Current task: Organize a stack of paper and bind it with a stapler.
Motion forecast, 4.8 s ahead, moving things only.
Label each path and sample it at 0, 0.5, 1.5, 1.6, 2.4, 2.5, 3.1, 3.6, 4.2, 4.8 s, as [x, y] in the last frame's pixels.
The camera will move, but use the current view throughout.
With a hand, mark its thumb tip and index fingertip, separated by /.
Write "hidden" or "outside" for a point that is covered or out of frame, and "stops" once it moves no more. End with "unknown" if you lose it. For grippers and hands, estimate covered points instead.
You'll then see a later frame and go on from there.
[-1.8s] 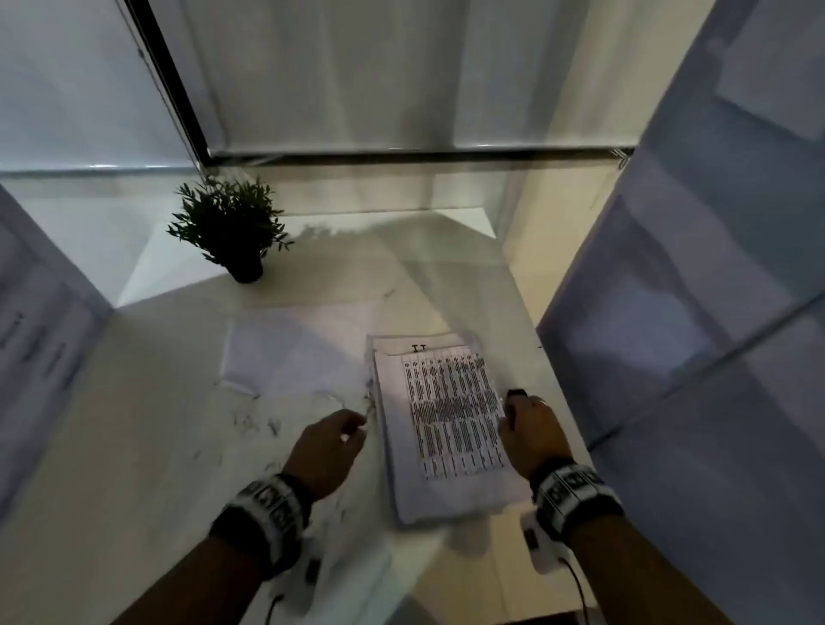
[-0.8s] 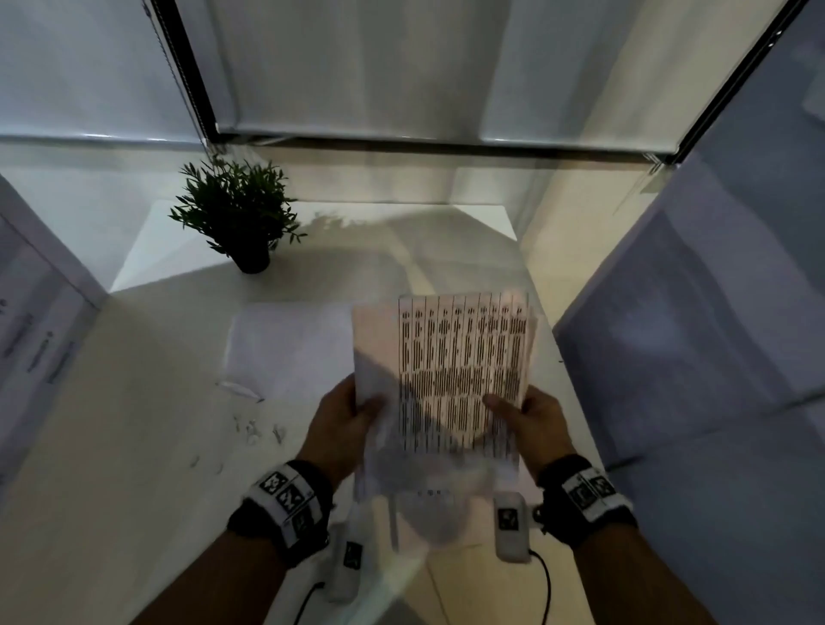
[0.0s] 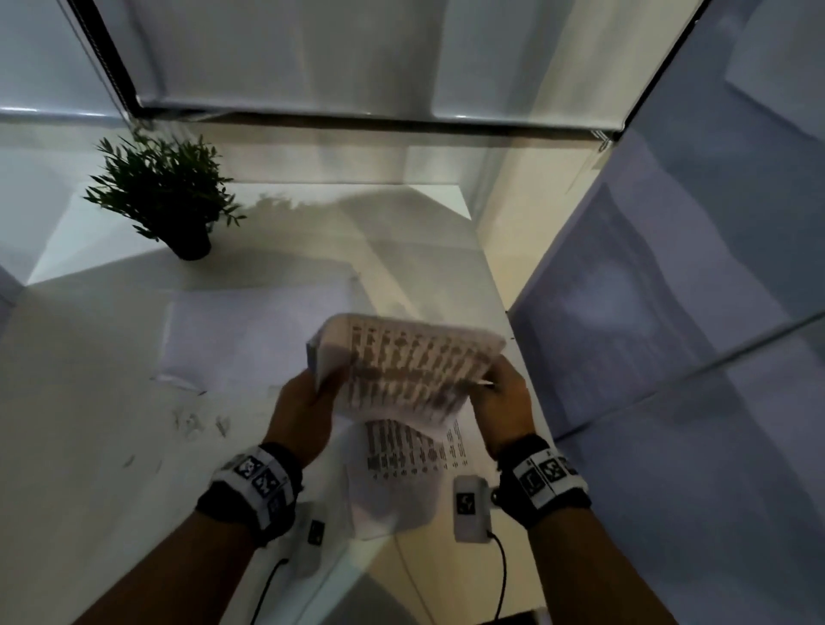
printed paper packet: [406, 371] [394, 398] [374, 476] [376, 477] [339, 424] [326, 415] [345, 381] [266, 315] [248, 319] [248, 319]
black stapler: hidden [500, 388] [394, 297] [385, 294] [479, 307] [451, 365] hidden hidden [431, 412] [436, 418]
left hand: [341, 369]/[348, 372] [345, 374]/[346, 394] [378, 419]/[375, 436] [380, 420]/[379, 434] [302, 391]/[306, 384] [279, 387]/[284, 379] [280, 373]/[280, 367] [213, 349]/[209, 338] [309, 355]/[320, 342] [363, 381]/[357, 358]
right hand: [472, 379]/[469, 367] [492, 399]/[507, 396] [380, 301]/[391, 285] [368, 295]/[380, 284] [454, 303]/[471, 315] [436, 357]/[452, 382] [391, 379]/[385, 368] [365, 385]/[355, 382] [428, 423]/[444, 414] [439, 447]/[452, 408]

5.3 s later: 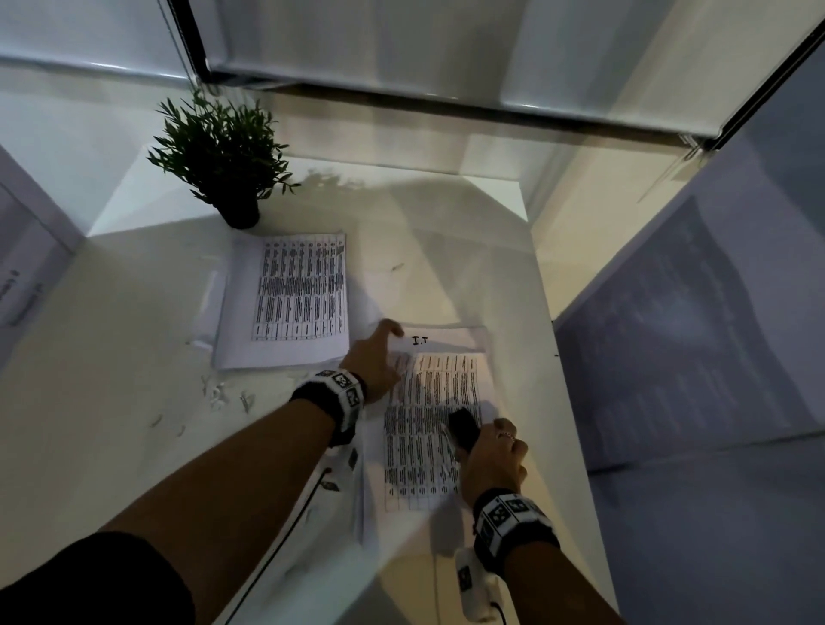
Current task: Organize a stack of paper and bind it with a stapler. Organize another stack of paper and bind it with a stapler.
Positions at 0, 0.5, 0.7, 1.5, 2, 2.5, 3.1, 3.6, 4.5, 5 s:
printed paper packet: [425, 441] [431, 425] [430, 421] [402, 464] [398, 469] [305, 352] [285, 293] [282, 302] stops
paper stack marked I.T: [432, 341] [432, 341] [432, 341] [432, 341] [432, 341] [432, 341] [432, 341] [432, 341] [439, 422] [444, 404]
black stapler: [464, 429] [486, 419] [520, 335] [381, 321] [384, 309] [413, 400] [378, 367] [366, 366] [528, 476] [528, 476]
left hand: [397, 374]/[400, 338] [387, 384]/[393, 384] [397, 385]/[407, 395] [413, 386]/[412, 407] [407, 382]/[410, 404] [266, 306]/[284, 314] [240, 254]/[231, 257] [248, 276]/[225, 252] [390, 426]/[369, 418] [405, 406]/[404, 404]
right hand: [465, 460]/[481, 431] [487, 398]/[507, 393] [503, 301]/[513, 297] [414, 278]/[428, 275] [412, 275]/[429, 273] [459, 378]/[462, 407] [435, 413]/[441, 407] [434, 409]/[430, 427] [479, 433]/[502, 405] [456, 430]/[509, 397]

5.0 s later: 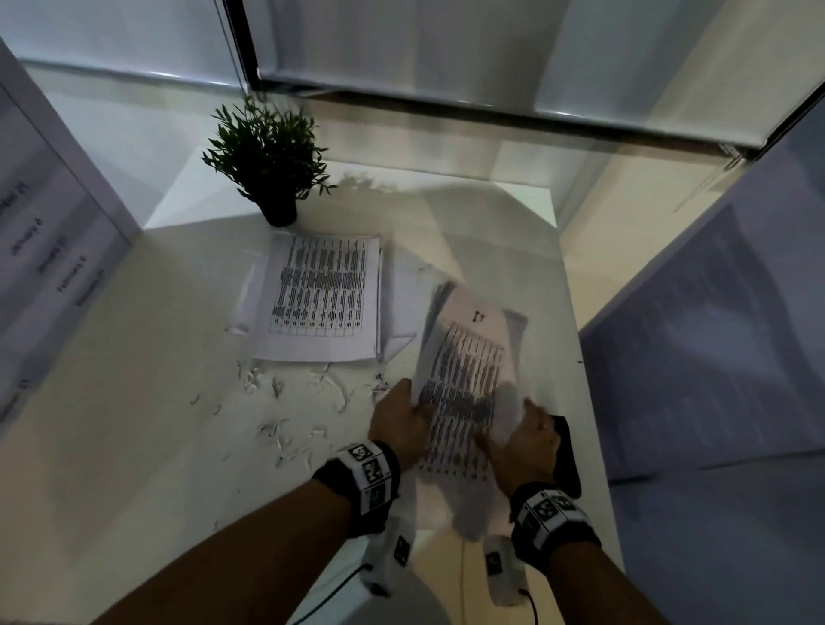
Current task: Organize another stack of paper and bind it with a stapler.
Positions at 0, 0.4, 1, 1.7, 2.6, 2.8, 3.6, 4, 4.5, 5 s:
paper stack marked I.T: [464, 402] [505, 318] [488, 351] [484, 339] [482, 330] [485, 333] [484, 336] [473, 339] stops
black stapler: [566, 455] [566, 455] [566, 455] [566, 455] [566, 455] [566, 455] [555, 434] [674, 314] [544, 142] [476, 109]
left hand: [426, 400]/[425, 398] [419, 353]/[417, 335] [434, 332]/[408, 295] [442, 313]/[432, 291] [433, 278]/[422, 256] [435, 299]/[429, 287] [424, 306]/[427, 300] [425, 305]/[431, 300] [452, 303]/[445, 321] [468, 309]/[453, 333]
right hand: [475, 427]/[529, 399] [529, 356]/[543, 338] [537, 351]/[571, 325] [606, 311]/[591, 303] [555, 303]/[561, 303] [536, 316]/[549, 309] [549, 439]/[585, 433] [644, 295]/[682, 278] [535, 171]/[577, 146] [490, 139]/[526, 118]

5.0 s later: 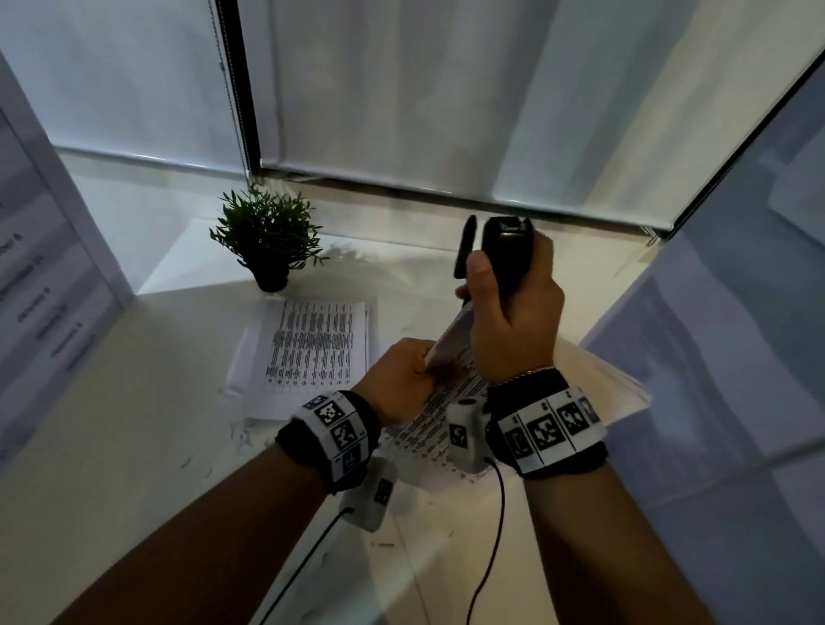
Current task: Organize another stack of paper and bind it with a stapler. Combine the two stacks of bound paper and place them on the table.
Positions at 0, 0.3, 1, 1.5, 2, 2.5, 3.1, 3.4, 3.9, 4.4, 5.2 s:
printed paper packet: [307, 356] [307, 356] [307, 356] [307, 356] [307, 356] [314, 352] [296, 314] [363, 310] [417, 262] [418, 305] [401, 281]
paper stack marked I.T: [464, 393] [445, 425] [431, 411] [409, 409] [402, 405] [446, 344] [452, 341] [458, 281] [446, 197] [430, 275] [421, 195]
black stapler: [500, 258] [473, 269] [589, 283] [488, 473] [480, 467] [469, 459] stops
left hand: [461, 364]/[449, 385] [462, 365]/[456, 392] [410, 361]/[409, 367] [372, 340]/[373, 346] [369, 344]/[358, 364] [282, 362]/[249, 349] [260, 321]/[263, 319] [324, 315]/[339, 318] [366, 282]/[349, 251] [384, 292]/[376, 293] [358, 253]/[358, 250]
right hand: [483, 245]/[503, 228] [447, 257]/[476, 238] [561, 277]/[587, 277] [479, 466]/[485, 475] [445, 403]/[446, 393] [484, 345]/[487, 350] [484, 344]/[489, 342] [428, 337]/[427, 334] [457, 312]/[468, 291] [464, 297]/[470, 297] [448, 326]/[451, 324]

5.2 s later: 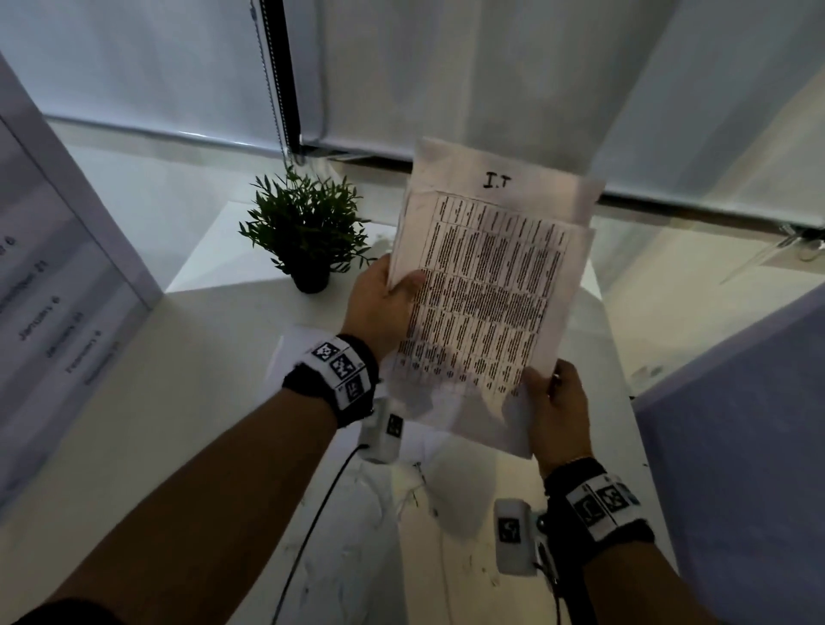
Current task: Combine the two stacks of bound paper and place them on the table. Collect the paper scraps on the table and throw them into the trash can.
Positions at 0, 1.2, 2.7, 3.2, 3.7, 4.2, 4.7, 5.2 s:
printed paper packet: [480, 316] [477, 349] [365, 361] stops
paper stack marked I.T: [505, 187] [495, 288] [380, 295] stops
paper scraps: [400, 515] [400, 515] [400, 515] [400, 515] [400, 515] [320, 559] [344, 534] [360, 544]
left hand: [419, 268]/[418, 261] [411, 335]/[403, 323] [303, 372]/[300, 348] [311, 380]/[295, 354] [297, 379]/[289, 354] [281, 484]/[278, 450] [333, 516]/[355, 465] [299, 551]/[298, 494]
right hand: [532, 367]/[536, 363] [503, 391]/[518, 368] [422, 408]/[420, 384] [420, 402]/[436, 387] [434, 409]/[434, 392] [392, 506]/[410, 463] [353, 516]/[345, 476] [396, 563]/[441, 521]

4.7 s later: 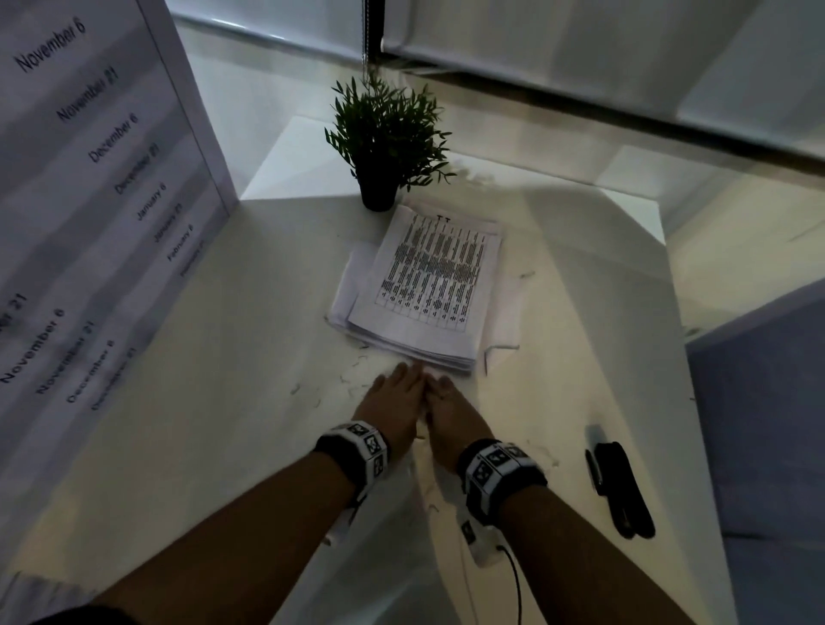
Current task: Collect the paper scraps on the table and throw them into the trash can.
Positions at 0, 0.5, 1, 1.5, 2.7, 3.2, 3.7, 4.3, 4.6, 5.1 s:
paper scraps: [420, 419] [436, 427] [414, 432] [414, 432] [399, 419] [367, 446] [324, 481] [253, 491] [225, 499] [87, 514]
left hand: [404, 408]/[423, 369] [383, 427]/[371, 388] [390, 401]/[382, 370] [314, 569]/[326, 432] [385, 445]/[381, 399] [277, 422]/[292, 409] [316, 434]/[358, 441] [256, 451]/[278, 455] [238, 457]/[250, 463] [133, 460]/[128, 477]
right hand: [424, 408]/[415, 375] [464, 448]/[501, 422] [449, 479]/[496, 460] [440, 495]/[483, 459] [423, 417]/[441, 382] [364, 463]/[367, 414] [340, 463]/[327, 456] [374, 443]/[402, 401] [321, 463]/[326, 418] [215, 501]/[230, 437]

